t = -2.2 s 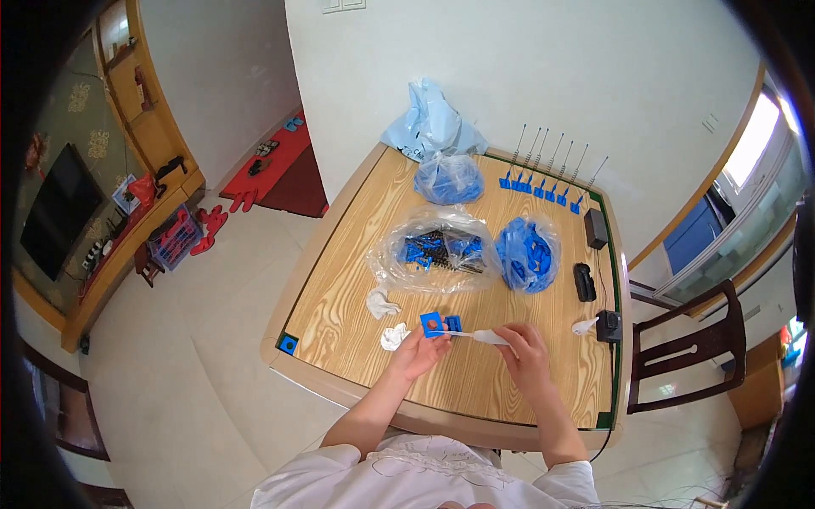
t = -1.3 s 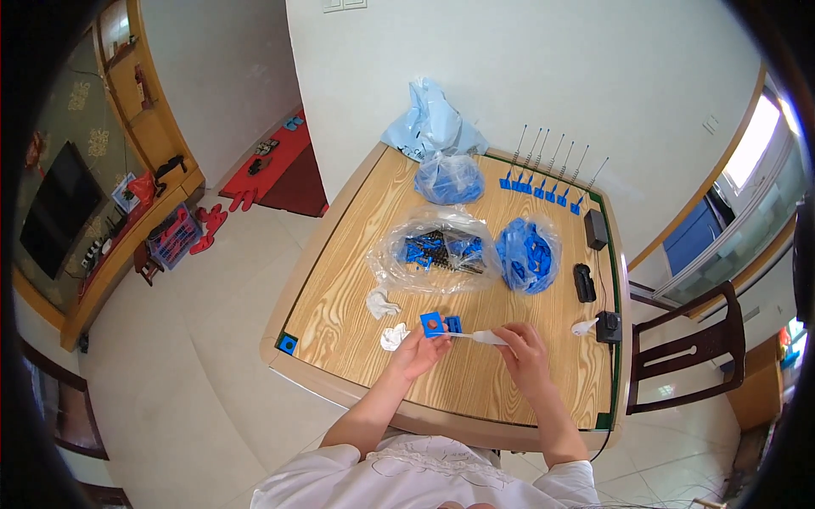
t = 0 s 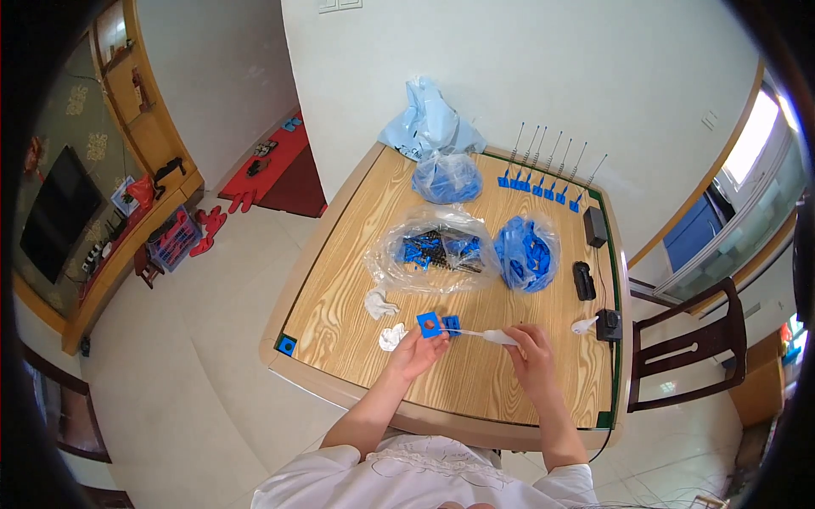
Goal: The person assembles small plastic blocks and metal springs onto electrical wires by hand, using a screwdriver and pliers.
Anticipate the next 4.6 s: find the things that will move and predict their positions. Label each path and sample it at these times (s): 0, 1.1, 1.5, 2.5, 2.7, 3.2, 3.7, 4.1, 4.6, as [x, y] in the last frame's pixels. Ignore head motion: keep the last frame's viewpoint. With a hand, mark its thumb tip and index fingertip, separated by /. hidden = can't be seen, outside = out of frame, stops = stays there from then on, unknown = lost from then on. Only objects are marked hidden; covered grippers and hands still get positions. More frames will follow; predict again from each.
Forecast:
white glue bottle with thin nozzle: [497, 337] [551, 318] stops
blue square plate with round hole: [429, 324] [438, 335] [460, 364] [491, 361] [495, 360] [499, 356] [497, 358] [474, 338] [436, 310]
blue slotted plastic block: [451, 324] [451, 324] [451, 324] [453, 325] [451, 324] [459, 330] [460, 333] [448, 333] [426, 312]
left hand: [414, 326]/[437, 318] [423, 337]/[441, 334] [445, 361]/[474, 360] [452, 327]/[436, 322] [457, 327]/[440, 317] [459, 336]/[452, 312] [452, 342]/[453, 328] [439, 342]/[445, 323] [427, 323]/[428, 303]
right hand: [510, 344]/[510, 332] [554, 327]/[563, 320] [481, 365]/[467, 365] [504, 366]/[490, 361] [507, 364]/[494, 359] [509, 363]/[497, 356] [507, 365]/[493, 355] [481, 347]/[479, 331] [437, 323]/[441, 307]

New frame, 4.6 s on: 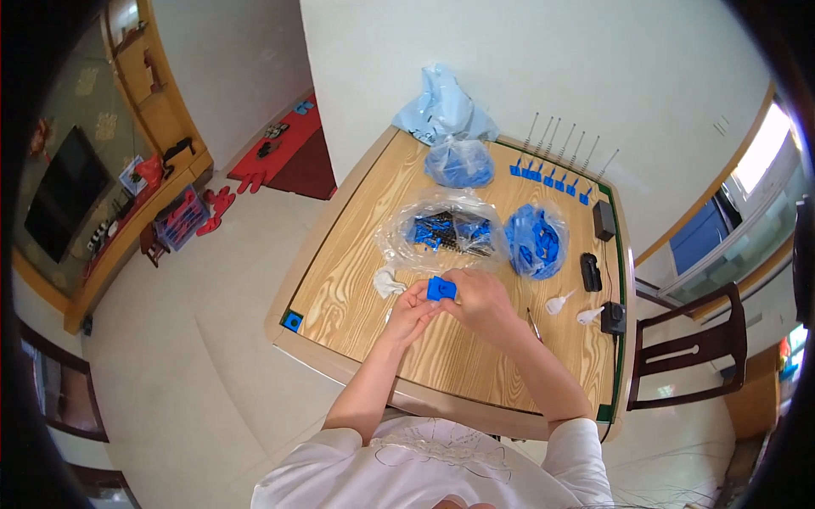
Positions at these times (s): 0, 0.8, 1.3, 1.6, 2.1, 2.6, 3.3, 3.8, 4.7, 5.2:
blue square plate with round hole: [446, 289] [431, 290] [431, 288] [421, 284] [412, 276] [403, 270] [384, 266] stops
blue slotted plastic block: [436, 291] [424, 294] [424, 293] [414, 289] [406, 282] [397, 276] [380, 274] stops
left hand: [435, 303]/[437, 283] [425, 304]/[425, 283] [424, 302]/[425, 279] [417, 297]/[417, 277] [407, 290]/[408, 269] [400, 283]/[400, 262] [386, 280]/[384, 259] [383, 283]/[383, 262] stops
right hand: [446, 302]/[451, 286] [435, 302]/[434, 281] [435, 301]/[434, 280] [427, 298]/[422, 276] [418, 291]/[413, 268] [410, 284]/[401, 263] [392, 282]/[381, 260] stops

